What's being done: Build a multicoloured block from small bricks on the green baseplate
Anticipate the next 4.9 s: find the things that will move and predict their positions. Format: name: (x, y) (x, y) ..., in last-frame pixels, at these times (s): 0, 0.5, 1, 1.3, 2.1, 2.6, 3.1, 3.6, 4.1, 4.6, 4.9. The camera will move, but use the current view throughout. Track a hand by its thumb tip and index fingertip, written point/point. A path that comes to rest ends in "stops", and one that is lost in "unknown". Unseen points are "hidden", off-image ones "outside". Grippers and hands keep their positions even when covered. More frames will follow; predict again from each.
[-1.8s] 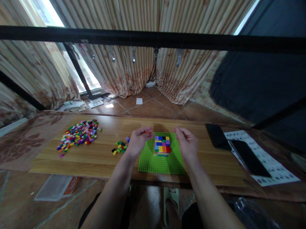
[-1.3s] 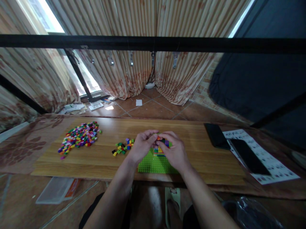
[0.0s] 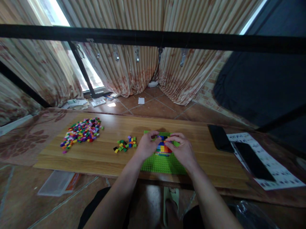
left hand: (161, 138)/(161, 135) (162, 140)/(164, 137) (164, 141)/(163, 136) (164, 141)/(163, 137) (161, 139)/(161, 136) (133, 140)/(136, 137) (134, 138)/(135, 137) (155, 136)/(157, 133) (158, 138)/(160, 127) (160, 136)/(161, 131) (160, 135)/(161, 132)
right hand: (166, 142)/(165, 141) (167, 143)/(166, 143) (168, 141)/(168, 138) (166, 140)/(167, 136) (168, 138)/(168, 137) (172, 135)/(171, 134) (174, 134)/(173, 133) (172, 134)/(170, 132) (164, 139)/(159, 136) (163, 139)/(162, 135) (163, 139)/(159, 137)

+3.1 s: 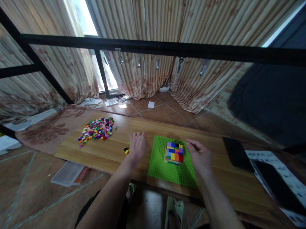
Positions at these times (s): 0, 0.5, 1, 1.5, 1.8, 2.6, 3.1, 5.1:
left hand: (145, 140)/(146, 140) (167, 142)/(169, 138) (170, 144)/(173, 133) (173, 142)/(174, 137) (173, 141)/(173, 138) (166, 140)/(167, 138) (170, 147)/(172, 142) (141, 147)/(145, 146)
right hand: (186, 142)/(185, 141) (185, 141)/(183, 139) (176, 146)/(172, 142) (176, 146)/(175, 142) (175, 146)/(172, 143) (178, 148)/(174, 143) (176, 151)/(172, 145) (182, 142)/(180, 141)

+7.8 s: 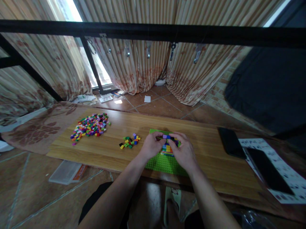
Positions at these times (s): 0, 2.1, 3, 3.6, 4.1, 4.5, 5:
left hand: (165, 140)/(167, 138) (129, 139)/(134, 138) (136, 144)/(136, 142) (141, 139)/(140, 140) (162, 142)/(161, 143) (163, 143)/(163, 146) (129, 143)/(132, 140)
right hand: (170, 139)/(169, 135) (181, 132)/(178, 132) (177, 135)/(175, 134) (178, 134)/(176, 133) (167, 142)/(164, 136) (167, 142)/(166, 138) (167, 142)/(164, 136)

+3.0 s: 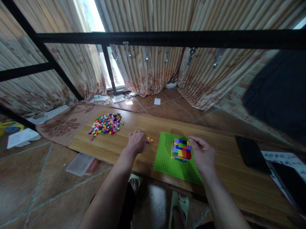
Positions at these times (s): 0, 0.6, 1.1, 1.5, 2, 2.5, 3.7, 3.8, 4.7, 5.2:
blue brick: hidden hidden (176, 141) (177, 142) (181, 142) (154, 148) hidden hidden (145, 144) (145, 144)
left hand: (147, 145)/(147, 143) (152, 140)/(151, 141) (174, 145)/(173, 146) (176, 146)/(175, 149) (140, 143)/(143, 141) (142, 138)/(143, 140) (173, 144)/(175, 143) (173, 145)/(175, 144) (174, 145)/(180, 143) (176, 142)/(178, 141)
right hand: (190, 139)/(188, 138) (192, 139)/(189, 138) (179, 146)/(177, 139) (181, 145)/(179, 141) (180, 146)/(177, 139) (155, 150)/(150, 148) (195, 139)/(192, 137) (195, 139)/(192, 136) (181, 140)/(183, 136) (178, 140)/(179, 138)

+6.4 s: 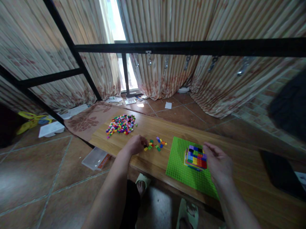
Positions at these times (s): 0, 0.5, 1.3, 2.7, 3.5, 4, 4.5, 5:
black brick: (144, 146) (145, 139) hidden (192, 151) stops
left hand: (142, 147)/(148, 147) (151, 144)/(152, 143) (196, 151)/(196, 149) (190, 152)/(189, 154) stops
right hand: (204, 146)/(203, 144) (207, 146)/(205, 144) (194, 151)/(188, 145) (198, 152)/(195, 150) (195, 150)/(191, 148) (195, 150)/(193, 150) (193, 149)/(191, 149) (196, 151)/(194, 147)

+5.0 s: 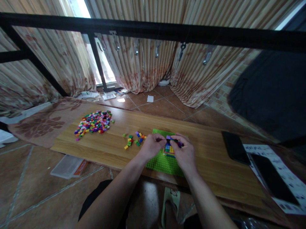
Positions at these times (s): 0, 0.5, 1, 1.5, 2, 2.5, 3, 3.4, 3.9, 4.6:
lime green brick: (124, 135) (124, 135) (124, 135) (124, 135) (135, 137) (147, 138) (160, 140) hidden hidden (168, 144)
right hand: (172, 141)/(171, 138) (172, 140)/(172, 135) (185, 135)/(184, 133) (183, 135)/(182, 134) (186, 135)/(184, 133) (187, 135)/(186, 133) (184, 136)/(183, 133) (183, 136)/(182, 134) (180, 137)/(178, 135) (183, 136)/(182, 134)

